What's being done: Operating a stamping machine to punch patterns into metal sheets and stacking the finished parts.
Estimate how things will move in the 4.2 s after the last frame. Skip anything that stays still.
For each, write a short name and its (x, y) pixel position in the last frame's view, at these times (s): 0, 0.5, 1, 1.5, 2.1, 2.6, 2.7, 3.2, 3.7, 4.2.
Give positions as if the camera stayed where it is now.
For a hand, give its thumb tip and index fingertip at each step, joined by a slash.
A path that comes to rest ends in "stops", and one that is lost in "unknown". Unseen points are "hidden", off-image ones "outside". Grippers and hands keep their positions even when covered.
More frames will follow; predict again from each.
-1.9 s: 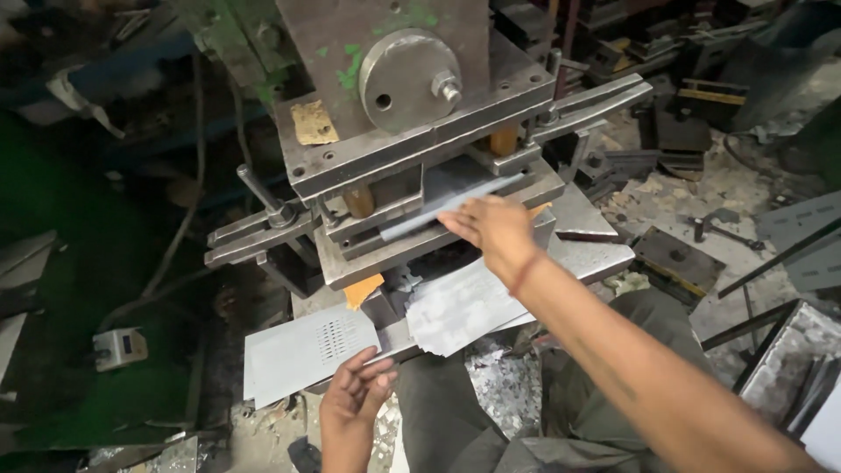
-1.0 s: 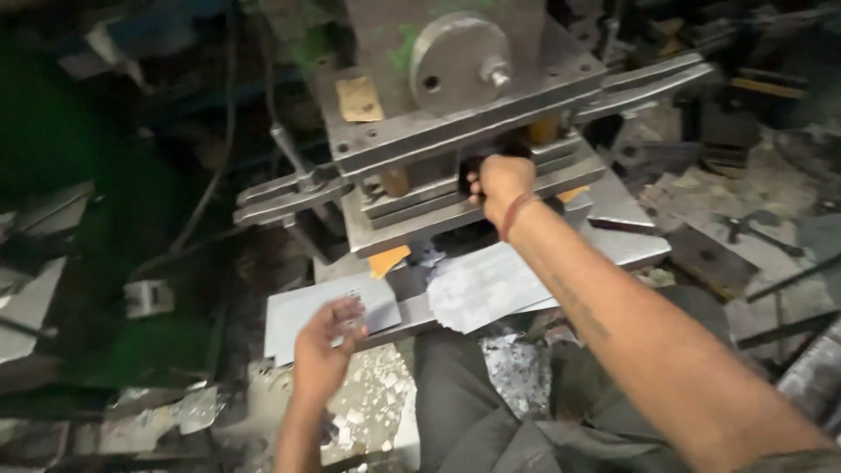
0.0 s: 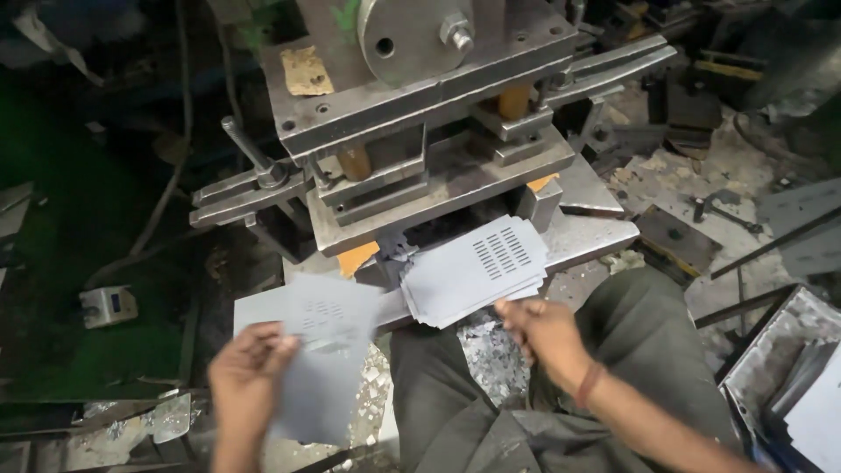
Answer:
slotted gray metal sheet: (326, 357) (475, 211) (461, 168) (462, 134) (457, 143) (452, 146) (451, 146) (467, 273) stops
slotted gray metal sheet: (260, 310) (260, 310) (260, 310) (260, 310) (260, 310) (293, 307) (293, 309) (348, 354) (464, 190) (470, 130)
left hand: (294, 346)/(284, 329) (333, 317)/(320, 286) (368, 353)/(358, 322) (367, 367)/(356, 340) (339, 327)/(326, 298) (318, 351)/(299, 274) (311, 336)/(289, 278) (327, 353)/(321, 344) (338, 332)/(328, 299) (358, 365)/(348, 338)
right hand: (502, 305)/(509, 328) (516, 210)/(499, 208) (492, 170)/(482, 171) (468, 146)/(453, 143) (465, 150)/(452, 155) (468, 145)/(450, 151) (463, 146)/(447, 153) (495, 314)/(499, 338) (510, 196)/(496, 200) (469, 152)/(456, 147)

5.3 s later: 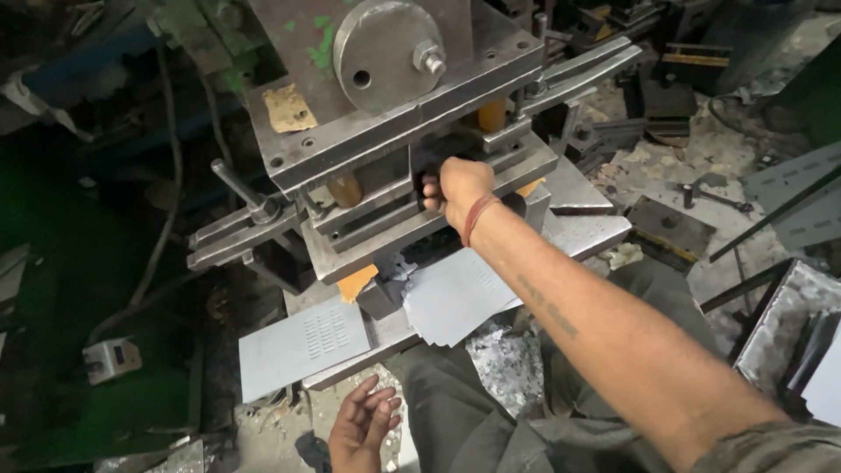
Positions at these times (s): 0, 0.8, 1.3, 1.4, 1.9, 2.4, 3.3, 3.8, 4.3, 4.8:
slotted gray metal sheet: (442, 160) (418, 164) (456, 298) (433, 313) stops
slotted gray metal sheet: (304, 346) (281, 351) (300, 361) (296, 373) (430, 274) (429, 217) (422, 163) (424, 164) (422, 179) (435, 246)
left hand: (384, 409)/(374, 384) (334, 372)/(302, 297) (304, 361)/(278, 332) (283, 366)/(278, 355) (334, 360)/(319, 328) (364, 396)/(354, 367) (377, 423)/(368, 395) (388, 422)/(379, 394) (325, 376)/(295, 322) (308, 386)/(273, 319)
right hand: (448, 170)/(433, 172) (446, 159)/(435, 164) (512, 302)/(516, 328) (503, 326)/(502, 340) (493, 272)/(478, 271) (481, 205)/(469, 205) (448, 168)/(433, 166) (438, 175)/(420, 174) (444, 168)/(429, 180) (484, 253)/(485, 262)

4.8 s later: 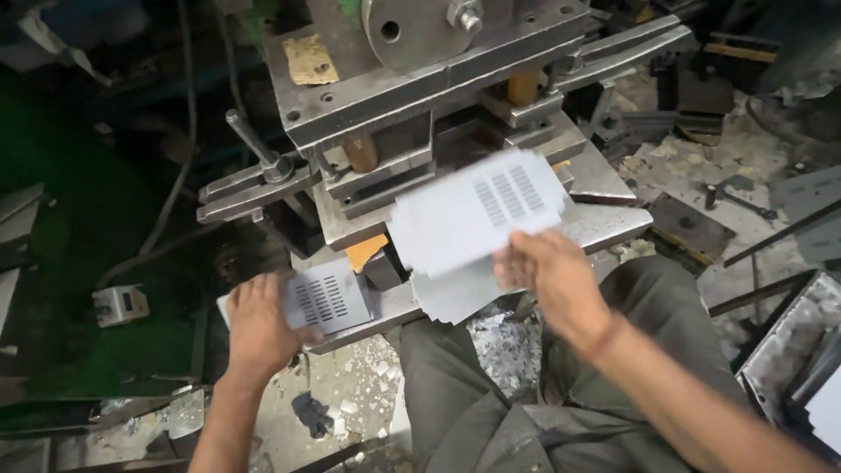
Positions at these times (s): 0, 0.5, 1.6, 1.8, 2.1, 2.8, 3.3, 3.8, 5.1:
slotted gray metal sheet: (477, 210) (481, 269) (481, 269) (481, 269) (481, 269) (481, 269) (481, 269) hidden hidden
slotted gray metal sheet: (302, 302) (411, 338) (475, 117) (467, 118) (470, 120) (466, 126) (484, 231) (472, 268) (472, 268)
slotted gray metal sheet: hidden (310, 302) (310, 302) (310, 302) (310, 302) (316, 301) (296, 337) (460, 294) (467, 123)
left hand: (320, 343)/(291, 275) (380, 330)/(377, 312) (405, 373)/(395, 345) (402, 377)/(390, 348) (399, 385)/(389, 356) (332, 348)/(316, 271) (273, 336)/(268, 325) (378, 313)/(360, 275) (350, 332)/(346, 308)
right hand: (513, 228)/(513, 237) (451, 358)/(456, 354) (478, 139)/(461, 136) (473, 142)/(453, 139) (475, 144)/(460, 141) (480, 141)/(461, 146) (530, 254)/(513, 248) (492, 300)/(479, 295) (472, 142)/(457, 142)

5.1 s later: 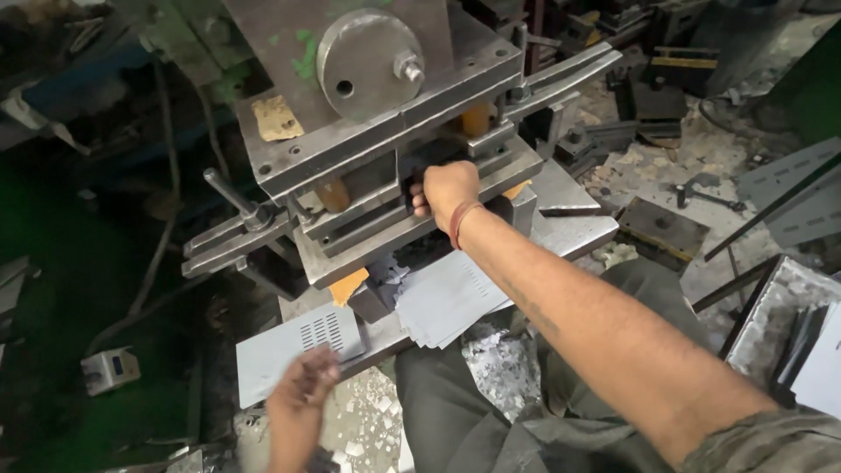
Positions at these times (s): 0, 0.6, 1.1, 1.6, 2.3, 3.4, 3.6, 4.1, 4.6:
slotted gray metal sheet: (428, 163) (422, 167) (456, 278) (451, 297) (451, 297) (451, 297) (451, 297) hidden hidden
slotted gray metal sheet: (292, 349) (287, 352) (284, 364) (397, 333) (423, 164) (421, 174) (412, 186) (431, 313) (431, 313)
slotted gray metal sheet: hidden hidden (272, 364) (272, 364) (272, 364) (299, 347) (288, 354) (342, 370) (432, 222)
left hand: (337, 375)/(331, 351) (311, 398)/(286, 319) (264, 368)/(250, 357) (344, 348)/(328, 316) (354, 395)/(343, 366) (303, 394)/(290, 318) (289, 388)/(259, 324) (322, 377)/(320, 370) (339, 372)/(327, 344)
right hand: (435, 180)/(421, 181) (438, 177)/(424, 181) (495, 293)/(486, 300) (467, 323)/(458, 330) (443, 176)/(425, 172) (440, 171)/(423, 177) (435, 176)/(422, 185) (474, 341)/(485, 358) (487, 217)/(474, 220)

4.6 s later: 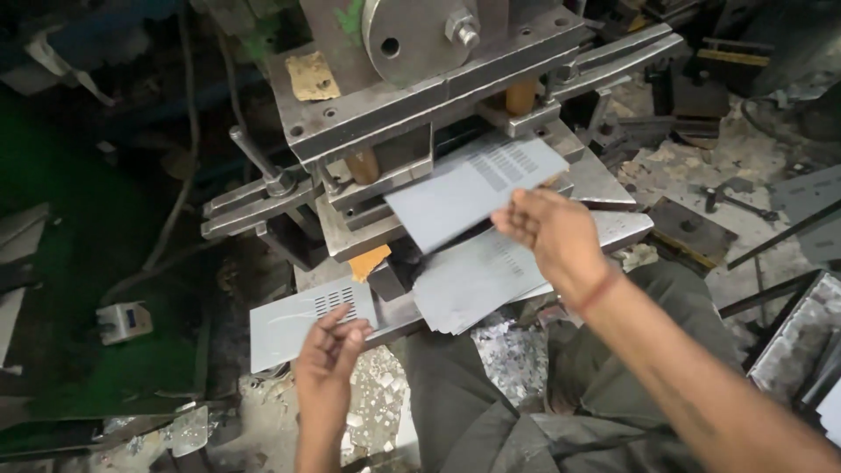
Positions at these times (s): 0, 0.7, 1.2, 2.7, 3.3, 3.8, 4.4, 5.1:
slotted gray metal sheet: (476, 191) (476, 130) (463, 142) (475, 281) (475, 281) (475, 281) (475, 281) hidden
slotted gray metal sheet: (300, 322) (300, 322) (314, 314) (475, 221) (465, 129) (458, 132) (457, 139) (485, 264)
slotted gray metal sheet: hidden hidden hidden (304, 319) (304, 319) (304, 319) (312, 310) (295, 340)
left hand: (357, 337)/(347, 309) (389, 370)/(380, 343) (334, 347)/(319, 273) (359, 299)/(342, 266) (374, 348)/(363, 318) (353, 343)/(348, 321) (323, 352)/(312, 283) (268, 336)/(269, 330)
right hand: (522, 194)/(507, 197) (473, 149)/(457, 150) (473, 157)/(455, 155) (521, 231)/(509, 240) (470, 147)/(455, 147) (463, 152)/(447, 150) (468, 142)/(450, 151) (526, 280)/(526, 309)

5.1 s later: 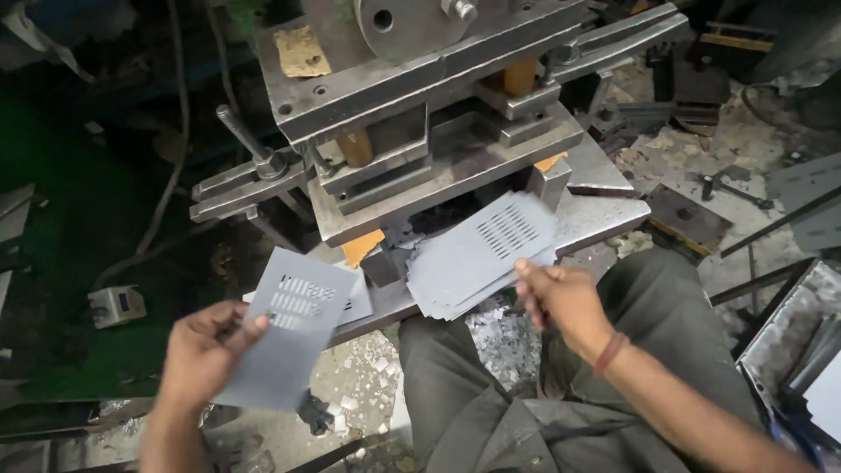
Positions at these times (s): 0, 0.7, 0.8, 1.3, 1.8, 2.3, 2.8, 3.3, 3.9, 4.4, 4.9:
slotted gray metal sheet: (481, 250) (468, 263) (468, 263) (468, 263) (468, 263) (468, 263) (468, 263) hidden hidden hidden hidden
slotted gray metal sheet: (285, 328) (464, 185) (459, 167) (468, 110) (460, 110) (451, 111) (458, 107) (482, 248) (472, 265) stops
slotted gray metal sheet: (352, 300) (352, 300) (352, 300) (352, 300) (352, 300) (352, 300) (314, 295) (276, 325) (467, 204) (464, 107) (463, 105)
left hand: (259, 321)/(261, 315) (360, 309)/(350, 271) (365, 320)/(355, 282) (371, 344)/(361, 312) (382, 351)/(373, 324) (327, 318)/(313, 268) (317, 335)/(305, 257) (256, 311)/(244, 304) (331, 310)/(321, 274) (356, 337)/(347, 308) (372, 346)/(364, 320)
right hand: (522, 266)/(521, 295) (517, 169)/(507, 171) (520, 151)/(510, 147) (478, 134)/(469, 125) (462, 131)/(446, 131) (460, 136)/(443, 133) (464, 124)/(449, 131) (525, 265)/(526, 296) (518, 210)/(504, 211) (476, 122)/(458, 121) (467, 125)/(452, 124)

